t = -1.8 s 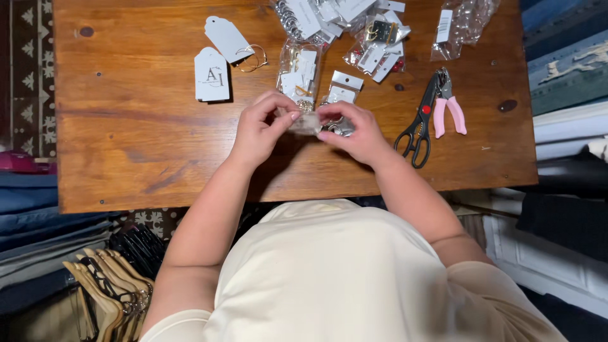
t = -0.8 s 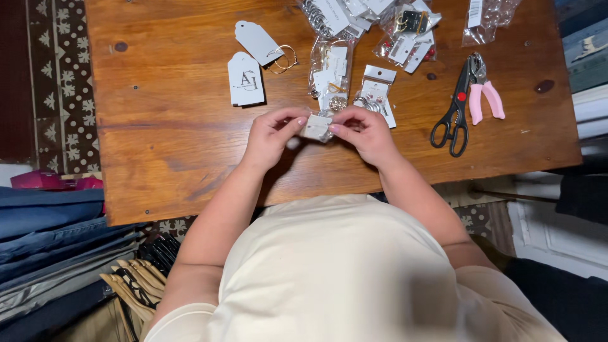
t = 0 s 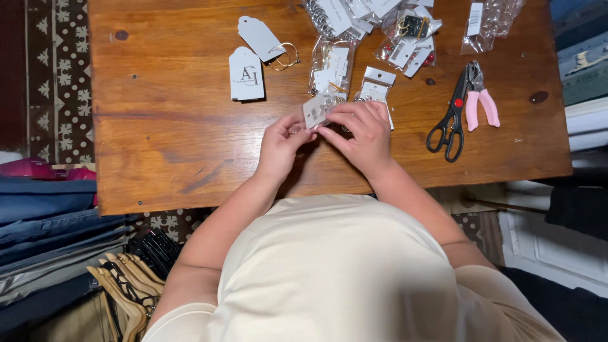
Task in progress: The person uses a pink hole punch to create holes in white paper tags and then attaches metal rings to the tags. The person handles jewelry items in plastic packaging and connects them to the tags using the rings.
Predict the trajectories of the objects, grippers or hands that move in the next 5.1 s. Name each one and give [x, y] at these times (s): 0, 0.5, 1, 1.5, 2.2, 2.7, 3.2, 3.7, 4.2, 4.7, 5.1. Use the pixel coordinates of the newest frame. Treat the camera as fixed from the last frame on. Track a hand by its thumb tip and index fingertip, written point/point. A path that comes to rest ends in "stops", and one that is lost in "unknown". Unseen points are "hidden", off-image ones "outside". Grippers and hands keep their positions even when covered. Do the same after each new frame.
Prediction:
small clear plastic bag: [318, 111] [312, 93] [320, 68] [315, 64] [320, 52] [322, 52] [261, 29] [267, 16] [333, 61] [536, 8] [531, 21]
white card with silver earrings: [315, 111] [308, 93] [308, 68] [302, 70] [308, 53] [317, 55] [300, 66] [292, 100] stops
left hand: [310, 131]/[312, 116] [308, 115]/[310, 114] [304, 92]/[302, 93] [307, 68]/[307, 61] [308, 46]/[312, 47] [304, 46]/[315, 48] [235, 43]/[252, 37] [255, 47]/[258, 42] [309, 51]/[310, 55] [302, 51]/[301, 56] [271, 56]/[273, 59]
right hand: [320, 127]/[327, 117] [313, 116]/[319, 104] [363, 62]/[358, 60] [344, 51]/[345, 53] [327, 58]/[328, 48] [330, 47]/[330, 43] [314, 73]/[319, 66] [302, 104]/[307, 93] [353, 69]/[357, 65] [519, 23]/[537, 11] [534, 30]/[533, 33]

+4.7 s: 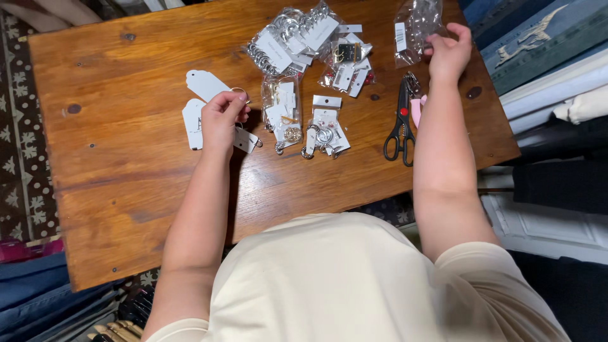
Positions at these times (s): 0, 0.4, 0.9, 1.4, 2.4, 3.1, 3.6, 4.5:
small clear plastic bag: [435, 28] [438, 37] [442, 58] stops
pink-handled hole punch: [416, 103] [416, 103] [420, 101] [436, 102] [272, 119] [286, 115] [267, 149] [300, 119]
white paper tag with logo: [195, 123] [195, 123] [198, 124] [196, 122] [226, 98] [246, 119] [241, 118] [170, 98]
left hand: [245, 96]/[245, 101] [217, 106]/[219, 107] [206, 132]/[175, 119] [207, 122]/[181, 105] [227, 86]/[218, 100] [259, 111]/[260, 102] [257, 114]/[265, 103] [170, 95]/[176, 101]
right hand: [434, 36]/[446, 24] [450, 39]/[451, 41] [415, 114]/[433, 101] [427, 115]/[452, 103] [289, 140]/[262, 119] [275, 130]/[287, 110] [283, 148]/[266, 122] [299, 136]/[287, 121]

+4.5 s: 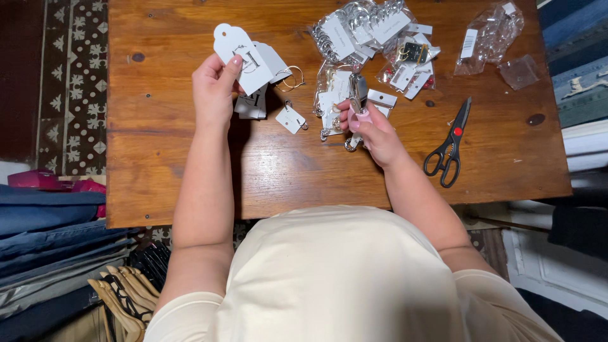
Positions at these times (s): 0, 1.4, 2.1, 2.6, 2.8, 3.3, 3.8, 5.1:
pink-handled hole punch: [359, 106] [328, 117] [333, 129] [331, 129] [332, 127] [343, 115] [342, 115] [334, 118]
white paper tag with logo: [242, 59] [295, 70] [300, 72] [300, 71] [301, 73] [286, 75] [288, 77] [303, 81]
left hand: [238, 57]/[241, 65] [293, 73]/[283, 93] [297, 75]/[276, 100] [297, 73]/[274, 101] [299, 75]/[279, 102] [284, 78]/[280, 98] [286, 81]/[283, 97] [301, 84]/[287, 106]
right hand: [352, 123]/[341, 107] [327, 133]/[319, 128] [337, 138]/[314, 137] [337, 138]/[313, 138] [336, 136]/[317, 133] [321, 136]/[343, 115] [330, 123]/[338, 115] [326, 128]/[324, 120]

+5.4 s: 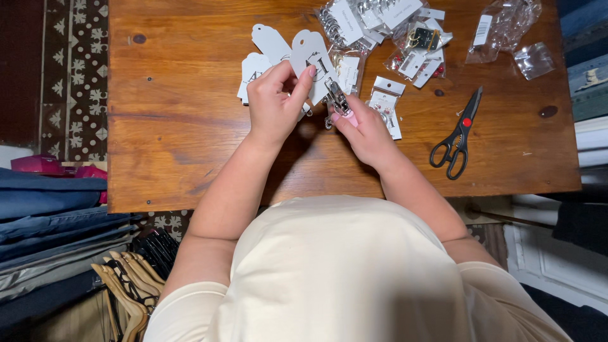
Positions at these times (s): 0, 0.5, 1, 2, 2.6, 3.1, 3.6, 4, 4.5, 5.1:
pink-handled hole punch: [341, 106] [345, 105] [348, 107] [352, 104] stops
white paper tag with logo: [313, 66] [317, 67] [321, 68] [323, 67] [324, 67] [323, 67] [325, 67] stops
left hand: [310, 69]/[291, 93] [313, 70]/[295, 94] [317, 72]/[303, 94] [320, 70]/[301, 93] stops

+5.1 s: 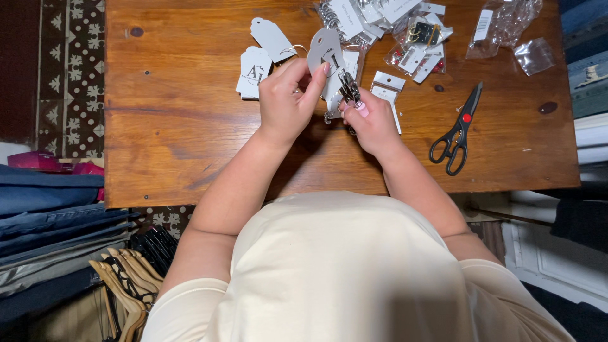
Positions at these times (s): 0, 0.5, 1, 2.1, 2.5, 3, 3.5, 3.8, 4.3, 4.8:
pink-handled hole punch: [352, 97] [357, 98] [348, 98] [344, 119] [345, 124] [342, 122] [341, 119] [341, 116] stops
white paper tag with logo: [328, 63] [334, 65] [327, 61] [310, 48] [307, 46] [313, 52] [321, 56] [326, 59] [331, 59] [330, 61]
left hand: [323, 66]/[304, 89] [330, 70]/[311, 94] [320, 62]/[306, 87] [305, 49]/[302, 65] [302, 48]/[300, 62] [309, 55]/[304, 73] [317, 59]/[299, 84] [320, 61]/[300, 86] [324, 62]/[312, 83] [324, 63]/[306, 88]
right hand: [347, 109]/[342, 108] [349, 110]/[347, 113] [346, 115]/[340, 108] [342, 140]/[334, 132] [347, 142]/[334, 135] [359, 135]/[327, 129] [341, 148]/[334, 123] [345, 134]/[322, 113] [340, 129]/[332, 124] [342, 130]/[329, 120]

